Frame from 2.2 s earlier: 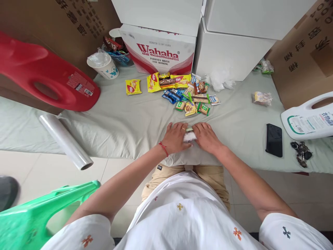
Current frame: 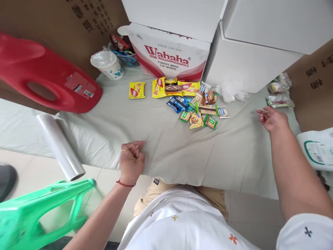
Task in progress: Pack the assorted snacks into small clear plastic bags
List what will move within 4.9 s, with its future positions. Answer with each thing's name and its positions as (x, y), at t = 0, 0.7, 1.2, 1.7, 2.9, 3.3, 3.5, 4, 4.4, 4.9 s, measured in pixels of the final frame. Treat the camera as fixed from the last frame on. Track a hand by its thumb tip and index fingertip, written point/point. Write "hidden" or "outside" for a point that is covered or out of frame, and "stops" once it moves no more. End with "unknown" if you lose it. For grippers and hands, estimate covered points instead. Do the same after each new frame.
white paper cup with blue pattern: (110, 66) (110, 64) (143, 89) (184, 138) (184, 141) (213, 142) (264, 135) (297, 72) stops
crumpled wad of clear plastic: (102, 58) (102, 57) (140, 84) (180, 140) (215, 81) stops
left hand: (141, 154)/(134, 151) (118, 79)/(111, 69) (138, 103)/(141, 101) (173, 153)/(182, 151) (179, 140)/(176, 135) (193, 150)/(194, 148) (167, 146)/(156, 150) (151, 147)/(141, 143) (125, 85)/(121, 79) (130, 68)/(127, 66)
right hand: (265, 107)/(263, 109) (240, 163)/(238, 160) (241, 159)/(240, 156) (186, 140)/(181, 133) (215, 115)/(212, 102) (230, 152)/(222, 152) (267, 144)/(270, 146) unknown

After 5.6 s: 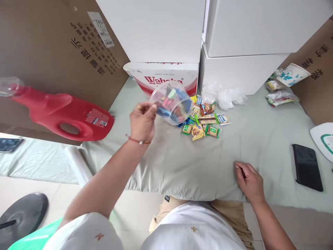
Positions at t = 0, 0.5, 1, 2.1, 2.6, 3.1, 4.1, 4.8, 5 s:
clear round plastic tub: (172, 103) (204, 95) hidden (286, 90) stops
clear plastic film sheet: hidden hidden hidden hidden hidden hidden (221, 122) (211, 165) (210, 164)
left hand: (156, 105)/(151, 106) (179, 106)/(179, 105) (203, 156)/(206, 155) (156, 168)/(152, 176) (122, 163)/(115, 165) unknown
right hand: (237, 167)/(233, 164) (248, 163)/(245, 155) unknown

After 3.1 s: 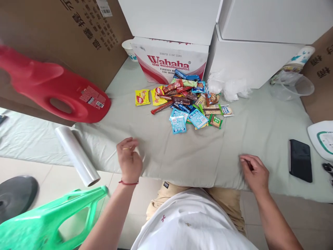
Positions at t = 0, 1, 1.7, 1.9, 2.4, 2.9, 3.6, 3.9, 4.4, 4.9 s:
clear plastic film sheet: hidden (228, 111) (214, 153) (213, 151) (205, 152) (241, 146) (219, 143) (218, 147) (216, 148) (213, 154)
right hand: (244, 159)/(241, 157) (233, 117)/(238, 118) (220, 158)/(216, 156) (229, 152)/(225, 157) (215, 165)/(214, 156) (258, 151)/(260, 153) (217, 161)/(210, 158) (238, 146)/(233, 147) (243, 144)/(241, 148) (224, 150)/(219, 152)

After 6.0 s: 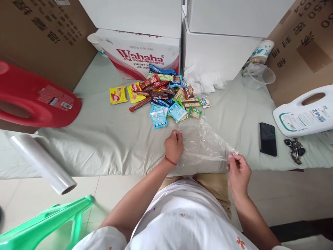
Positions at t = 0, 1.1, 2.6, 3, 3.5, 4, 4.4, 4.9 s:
clear plastic film sheet: (203, 146) (193, 149) (189, 149) stops
dark brown snack packet: hidden hidden hidden (185, 68) (178, 94) (187, 129) (188, 142) (186, 143)
left hand: (180, 132)/(181, 138) (177, 144)/(179, 139) (173, 142)/(167, 129) stops
right hand: (228, 157)/(228, 159) (209, 135)/(210, 137) (157, 97)/(158, 92) (183, 68)/(185, 72) (173, 100)/(181, 90) (189, 133)/(181, 120) (193, 146)/(186, 136) (190, 146)/(181, 138)

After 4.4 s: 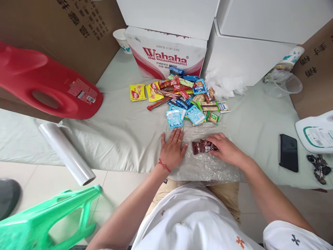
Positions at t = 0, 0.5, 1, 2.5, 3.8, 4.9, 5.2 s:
clear plastic film sheet: (207, 156) (207, 156) (207, 156) (208, 155) (205, 163) (210, 164) (207, 165)
dark brown snack packet: (203, 147) (201, 147) (202, 153) (205, 153) (205, 153) (204, 155) (206, 156)
left hand: (186, 144)/(184, 131) (187, 144)/(183, 131) (186, 144)/(182, 131) (177, 137)/(180, 139) (176, 160)/(175, 151) (195, 174)/(203, 167) (196, 176)/(206, 166)
right hand: (209, 151)/(202, 140) (206, 151)/(197, 141) (205, 156)/(199, 143) (218, 133)/(218, 133) (233, 168)/(228, 168) (221, 180)/(214, 180) (220, 161)/(213, 161)

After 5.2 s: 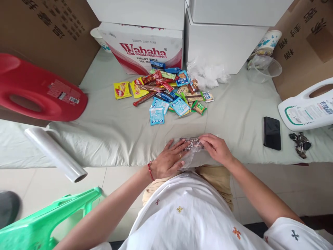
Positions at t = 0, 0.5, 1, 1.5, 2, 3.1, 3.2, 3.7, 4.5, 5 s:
clear plastic film sheet: (193, 151) (190, 150) (192, 147) (198, 146) (197, 146) (201, 139) (199, 139) (201, 140) (189, 143) (183, 147)
dark brown snack packet: (192, 144) (191, 144) (191, 141) (194, 140) (192, 140) (193, 141) (192, 142) (192, 143) (187, 146) (182, 148)
left hand: (183, 162)/(192, 153) (179, 154)/(178, 154) (170, 139)/(168, 145) (185, 147)/(194, 144) (187, 164)/(192, 153) (180, 142)/(194, 138) (179, 143)/(194, 139) (178, 144)/(195, 141) (180, 146)/(191, 145) (172, 146)/(169, 139)
right hand: (203, 145)/(198, 146) (199, 135)/(199, 141) (204, 133)/(204, 136) (202, 133)/(202, 135) (205, 131)/(205, 134) (215, 133)/(213, 123) (218, 135)/(216, 129) (214, 132)/(219, 136) (192, 143)/(186, 137) (183, 154)/(180, 141)

